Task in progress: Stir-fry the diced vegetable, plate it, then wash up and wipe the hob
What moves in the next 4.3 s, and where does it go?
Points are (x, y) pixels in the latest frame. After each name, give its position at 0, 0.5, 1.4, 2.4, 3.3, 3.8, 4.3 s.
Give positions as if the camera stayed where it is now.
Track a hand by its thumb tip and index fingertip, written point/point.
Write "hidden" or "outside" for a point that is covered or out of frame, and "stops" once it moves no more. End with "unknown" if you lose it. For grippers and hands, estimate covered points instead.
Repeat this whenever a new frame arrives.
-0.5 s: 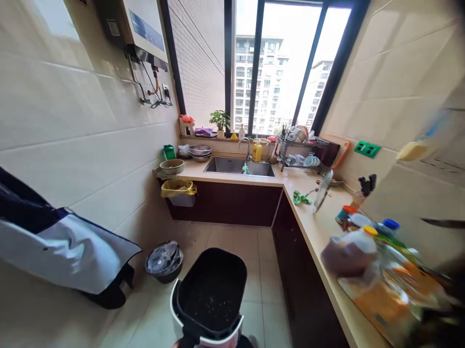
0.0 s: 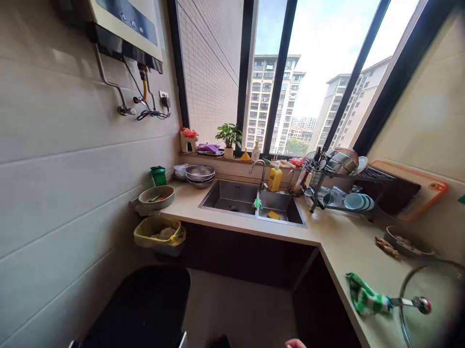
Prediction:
black and white air fryer basket: hidden (213, 192) (234, 185) (241, 186) (265, 175) stops
black perforated crisper plate: hidden hidden (234, 184) (241, 185) (264, 175) stops

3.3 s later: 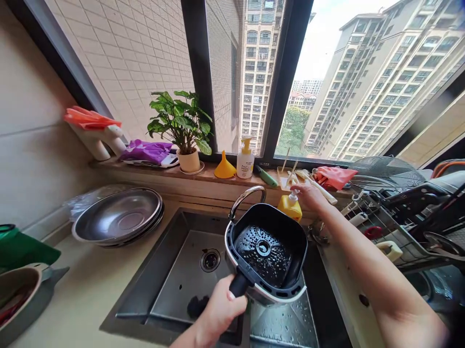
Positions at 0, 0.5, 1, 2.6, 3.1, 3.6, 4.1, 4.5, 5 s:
black and white air fryer basket: (266, 251) (269, 240) (266, 247) (191, 248) (196, 247) (198, 247) stops
black perforated crisper plate: (262, 249) (266, 238) (263, 245) hidden hidden hidden hidden hidden hidden
left hand: (248, 301)/(241, 295) (261, 279)/(252, 274) (248, 292)/(241, 289) (186, 273)/(182, 269) (195, 269)/(190, 267) (198, 269)/(194, 267) (202, 270)/(196, 266) stops

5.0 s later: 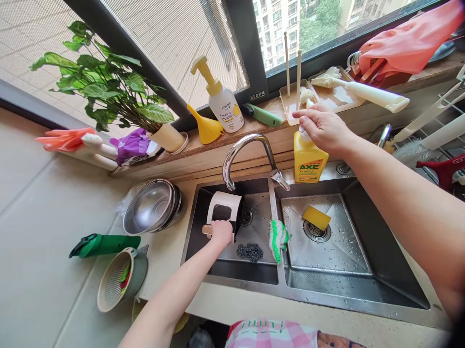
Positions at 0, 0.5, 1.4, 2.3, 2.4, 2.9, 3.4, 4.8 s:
black and white air fryer basket: (225, 215) (225, 214) (227, 214) (227, 213) (227, 213) (225, 231) (285, 242) (268, 233)
black perforated crisper plate: hidden hidden hidden hidden hidden (229, 228) (279, 239) (262, 227)
left hand: (232, 234)/(226, 230) (232, 233)/(227, 230) (234, 233)/(229, 230) (234, 232)/(229, 229) (234, 233)/(229, 230) (211, 254)/(211, 258) (257, 285)/(251, 281) (247, 256)/(239, 254)
right hand: (297, 117)/(287, 118) (296, 118)/(287, 119) (295, 118)/(286, 118) (295, 116)/(287, 117) (295, 116)/(287, 117) (297, 119)/(288, 118) (303, 118)/(296, 130) (303, 122)/(298, 131)

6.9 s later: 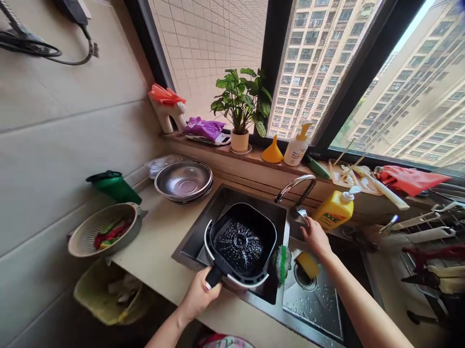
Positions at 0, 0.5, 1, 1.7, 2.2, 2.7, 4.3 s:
black and white air fryer basket: (241, 245) (252, 224) (259, 219) (239, 229) (244, 236) (244, 241) (246, 242)
black perforated crisper plate: (240, 243) (249, 224) (258, 219) (242, 231) (245, 234) stops
white long-handled cleaning brush: (414, 238) (414, 238) (414, 238) (412, 242) (399, 227) hidden (241, 252)
left hand: (219, 284)/(213, 284) (234, 251)/(229, 250) (243, 243)/(239, 242) (230, 252)/(225, 252) (226, 254)/(227, 252) (220, 258)/(224, 253) (219, 251)/(224, 249)
right hand: (302, 228)/(304, 219) (306, 218)/(300, 208) (305, 222)/(300, 208) (405, 239)/(401, 241) (418, 220)/(416, 221) unknown

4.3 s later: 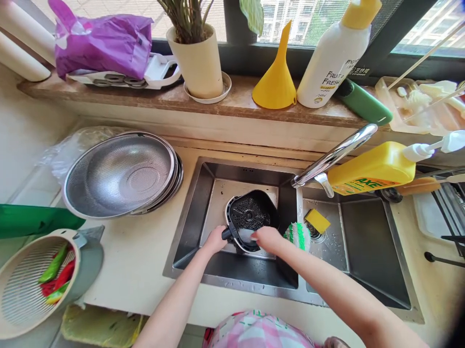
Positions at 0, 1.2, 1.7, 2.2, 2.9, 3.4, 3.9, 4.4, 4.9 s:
black and white air fryer basket: (251, 220) (250, 222) (252, 225) (252, 226) (246, 224) (229, 199) (237, 207) (235, 223) (231, 228)
black perforated crisper plate: (248, 216) (249, 219) (249, 223) (248, 220) (242, 223) (251, 214) (260, 204) stops
white long-handled cleaning brush: (248, 235) (261, 212) (262, 231) (242, 238) (265, 233) (268, 244) (281, 258) (237, 232) (244, 226)
left hand: (223, 240)/(228, 236) (222, 242)/(228, 237) (222, 244)/(227, 238) (221, 245)/(227, 239) (223, 241)/(220, 240) (243, 219)/(238, 217) (246, 212)/(243, 208) (210, 239)/(216, 231) (206, 249)/(211, 240)
right hand: (261, 230)/(258, 230) (267, 223)/(265, 222) (259, 237)/(262, 234) (252, 238)/(251, 236) (276, 245)/(272, 237) (286, 269)/(281, 256) (292, 278)/(285, 262) (250, 237)/(245, 230) (249, 230)/(247, 228)

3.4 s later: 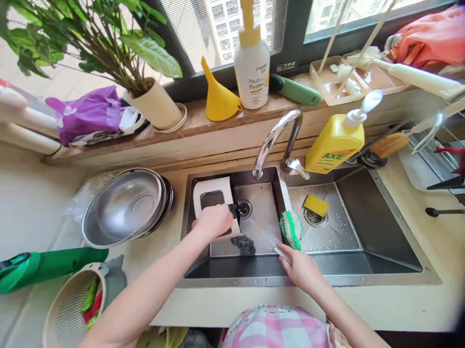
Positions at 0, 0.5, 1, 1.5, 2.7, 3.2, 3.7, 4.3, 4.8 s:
black and white air fryer basket: (216, 205) (227, 211) (231, 226) (230, 231) (235, 231) (238, 236) (234, 237) (234, 233) (234, 232)
black perforated crisper plate: (251, 214) (257, 203) stops
white long-handled cleaning brush: (263, 238) (275, 247) (232, 233) (242, 227) (237, 229) (234, 245) (238, 234) (243, 222) (245, 230)
left hand: (233, 220)/(228, 219) (236, 213)/(233, 211) (211, 246)/(215, 237) (210, 256)/(213, 247) (214, 258)/(217, 248) (212, 262)/(217, 256) (209, 259)/(215, 252) (211, 256)/(214, 248) (210, 255)/(214, 247)
right hand: (282, 257)/(277, 246) (289, 264)/(282, 251) (245, 235)/(241, 231) (246, 229)/(246, 228) (239, 235)/(240, 237) (245, 244)/(246, 243) unknown

